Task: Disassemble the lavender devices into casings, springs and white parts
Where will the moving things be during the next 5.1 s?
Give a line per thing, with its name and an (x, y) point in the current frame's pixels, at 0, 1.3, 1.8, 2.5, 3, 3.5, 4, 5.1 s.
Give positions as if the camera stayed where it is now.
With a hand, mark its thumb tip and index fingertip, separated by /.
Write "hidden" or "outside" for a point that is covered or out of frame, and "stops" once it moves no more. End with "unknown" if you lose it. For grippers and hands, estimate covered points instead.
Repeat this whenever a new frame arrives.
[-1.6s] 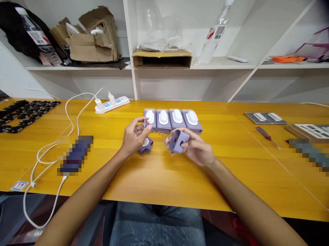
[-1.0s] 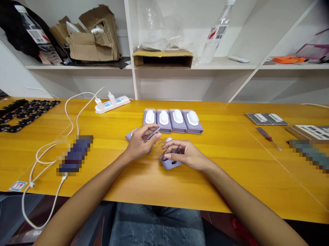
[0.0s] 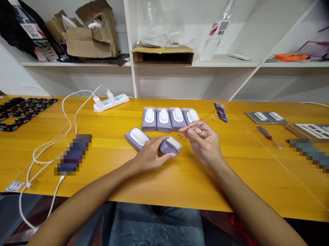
lavender end cap: (169, 148) (174, 162) stops
small lavender plate: (221, 112) (169, 132) (168, 138) (167, 138) (168, 139) stops
metal coil spring: (199, 122) (177, 139) (178, 143) (180, 146) (181, 147) (182, 146) (182, 146) (179, 146)
left hand: (174, 155)/(172, 137) (166, 141)/(168, 127) (169, 146)/(174, 129) (172, 146)/(170, 132) (173, 146)/(170, 132) (172, 148)/(170, 132) (173, 148)/(171, 133) (170, 146)/(174, 137)
right hand: (186, 131)/(191, 128) (171, 142)/(168, 139) (170, 144)/(168, 138) (171, 146)/(169, 139) (171, 147)/(169, 139) (171, 147)/(170, 139) (172, 147)/(171, 139) (171, 150)/(167, 143)

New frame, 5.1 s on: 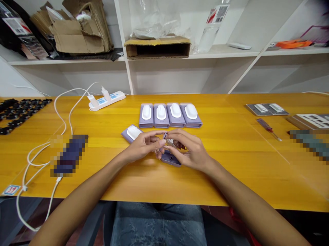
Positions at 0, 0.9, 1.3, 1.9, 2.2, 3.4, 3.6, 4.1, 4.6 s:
small lavender plate: (165, 137) (163, 144) (163, 144) (164, 139) (165, 138) (166, 139) (164, 141) (167, 149) (168, 155)
metal coil spring: (176, 143) (171, 145) (172, 145) (181, 143) (185, 136) (182, 136) (188, 140) (187, 136) (185, 138)
left hand: (167, 143)/(171, 134) (166, 137)/(164, 151) (166, 136)/(163, 154) (167, 140)/(168, 143) (170, 150)/(166, 133) (170, 152)/(169, 129) (167, 150)/(168, 131) (171, 161)/(171, 143) (173, 169)/(173, 152)
right hand: (168, 147)/(164, 140) (168, 148)/(163, 141) (168, 148)/(163, 143) (170, 144)/(167, 137) (177, 133)/(177, 124) (172, 135)/(171, 134) (187, 119)/(187, 125) (174, 134)/(174, 137) (173, 136)/(174, 139)

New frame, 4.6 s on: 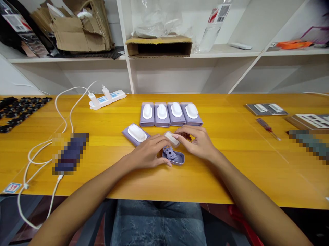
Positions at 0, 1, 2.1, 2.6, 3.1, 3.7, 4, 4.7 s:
lavender hollow casing: (135, 136) (135, 136) (144, 141) (145, 141) (154, 146) (157, 138) (165, 136) (166, 146)
white oval slider part: (137, 133) (137, 133) (144, 138) (145, 137) (155, 142) (163, 142) (170, 143) (177, 149)
lavender end cap: (175, 158) (173, 146) (180, 136) (184, 136) (190, 136) stops
small lavender plate: (170, 154) (173, 145) (181, 134) (184, 134) (190, 135) stops
metal coil spring: (187, 137) hidden hidden hidden (208, 146) stops
translucent plastic lid: (172, 138) (169, 134) hidden hidden (194, 131) stops
left hand: (174, 167)/(174, 151) (166, 145)/(165, 146) (147, 126)/(144, 123) (148, 126)/(143, 130) (156, 129)/(151, 136) (153, 133)/(157, 125) (163, 150)/(161, 125) (172, 159)/(172, 130)
right hand: (174, 135)/(174, 138) (166, 151)/(162, 142) (176, 138)/(177, 133) (179, 137)/(183, 133) (160, 154)/(158, 138) (158, 154)/(160, 127) (160, 150)/(164, 127) (163, 151)/(163, 127)

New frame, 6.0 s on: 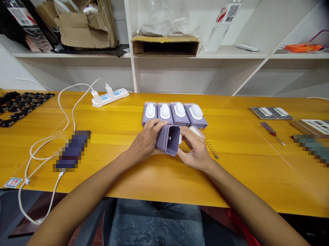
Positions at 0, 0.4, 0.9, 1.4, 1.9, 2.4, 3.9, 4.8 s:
lavender hollow casing: (168, 139) (167, 138) (169, 143) (169, 144) (169, 146) (171, 147) (156, 128) (157, 128)
white oval slider part: (180, 139) (180, 139) (180, 144) (181, 145) (181, 148) hidden (166, 145) (162, 149)
left hand: (171, 152)/(169, 122) (173, 159)/(169, 123) (171, 161)/(171, 125) (172, 160)/(171, 126) (172, 161)/(172, 128) (172, 161)/(174, 128) (168, 143)/(157, 117) (167, 142)/(156, 118)
right hand: (174, 145)/(170, 134) (171, 151)/(170, 131) (179, 143)/(169, 140) (181, 143)/(172, 144) (180, 143)/(179, 152) (179, 143)/(181, 153) (172, 142)/(172, 147) (162, 156)/(158, 144)

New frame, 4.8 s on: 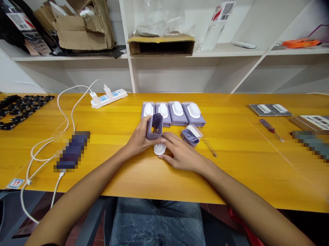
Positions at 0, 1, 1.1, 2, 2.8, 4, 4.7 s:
lavender hollow casing: (155, 127) (155, 135) (155, 135) (152, 127) (152, 126) (154, 133) (155, 134)
white oval slider part: (160, 148) (164, 147) (164, 147) (166, 146) (164, 146) (184, 130) (194, 127)
left hand: (165, 141)/(154, 117) (162, 139)/(158, 122) (162, 139)/(158, 121) (157, 135)/(155, 121) (156, 135)/(154, 121) (160, 133)/(156, 127) (160, 134)/(156, 126)
right hand: (160, 155)/(156, 143) (161, 153)/(156, 142) (161, 152)/(156, 142) (171, 138)/(163, 134) (167, 152)/(158, 137) (179, 129)/(177, 118) (191, 129)/(188, 121)

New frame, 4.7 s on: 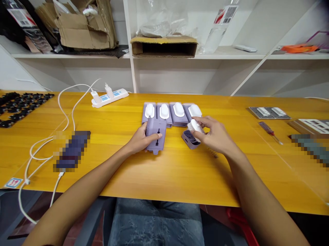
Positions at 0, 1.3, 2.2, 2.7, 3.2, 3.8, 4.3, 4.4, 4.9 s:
lavender hollow casing: (156, 135) (156, 135) (155, 137) (155, 142) (156, 141) (147, 133) stops
white oval slider part: (195, 128) (185, 136) (176, 137) (173, 140) (168, 139) stops
lavender end cap: (190, 140) hidden (170, 141) hidden hidden hidden hidden hidden hidden
translucent plastic lid: (195, 133) (195, 133) (195, 133) (195, 133) (195, 133) (187, 134) (175, 137) (177, 136) (178, 136)
left hand: (162, 134)/(158, 127) (163, 135)/(158, 127) (161, 133)/(158, 129) (158, 135)/(150, 134) (172, 150)/(168, 129) (170, 150)/(169, 137) stops
right hand: (192, 130)/(190, 122) (184, 140)/(183, 131) (168, 139)/(172, 128) (165, 144)/(169, 130) (171, 149)/(166, 129) (187, 131)/(187, 130) (177, 135)/(177, 134) (179, 134)/(178, 131) (175, 139)/(178, 132)

